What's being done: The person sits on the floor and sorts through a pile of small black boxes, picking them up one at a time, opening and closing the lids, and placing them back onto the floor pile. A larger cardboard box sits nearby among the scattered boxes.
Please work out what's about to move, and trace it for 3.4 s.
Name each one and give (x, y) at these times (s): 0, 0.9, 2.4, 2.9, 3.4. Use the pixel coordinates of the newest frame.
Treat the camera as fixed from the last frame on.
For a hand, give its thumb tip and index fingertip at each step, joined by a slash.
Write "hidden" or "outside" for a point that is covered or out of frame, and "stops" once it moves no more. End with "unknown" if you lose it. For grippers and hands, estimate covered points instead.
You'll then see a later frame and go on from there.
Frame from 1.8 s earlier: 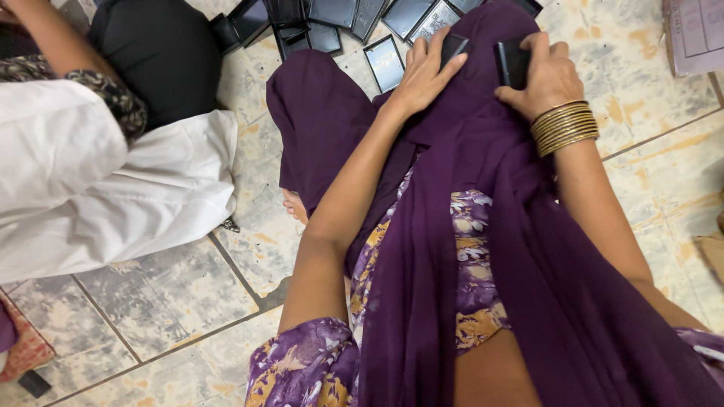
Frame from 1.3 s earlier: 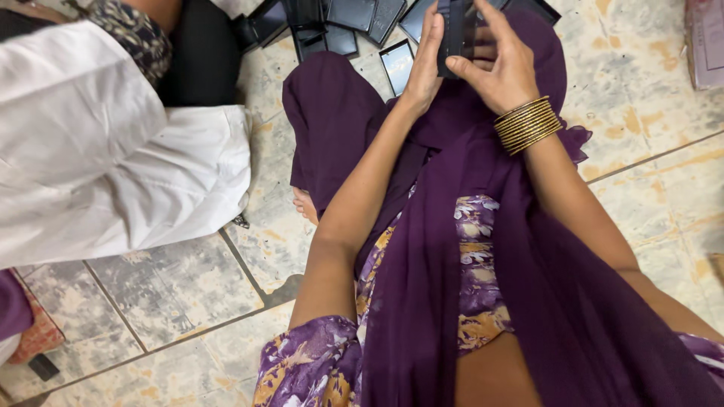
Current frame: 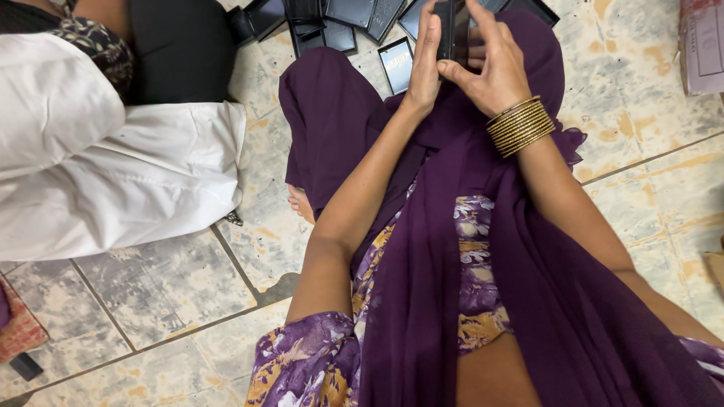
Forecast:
small black box lid: (445, 29) (462, 36) hidden hidden hidden
small black box half: hidden hidden hidden (347, 24) (363, 9)
left hand: (432, 23)/outside (438, 16)/(445, 13) outside (328, 6)/(330, 2) outside
right hand: (440, 67)/outside (446, 61)/(476, 28) unknown

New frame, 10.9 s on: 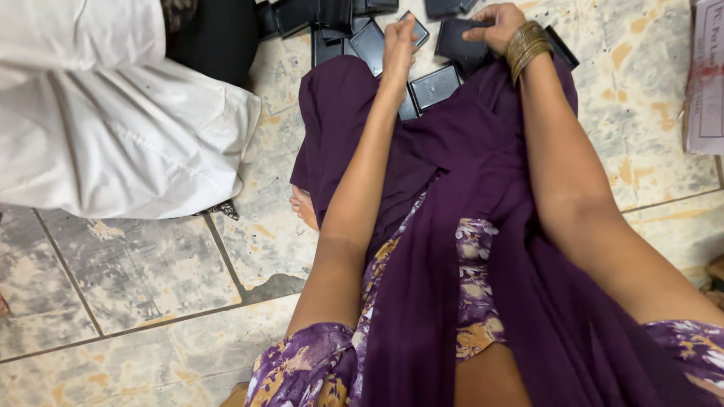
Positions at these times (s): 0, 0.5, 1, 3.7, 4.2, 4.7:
small black box half: (415, 32) (432, 38) (439, 20) hidden hidden hidden
small black box half: hidden (474, 8) (453, 14) hidden hidden hidden
left hand: outside/(415, 9) outside outside unknown

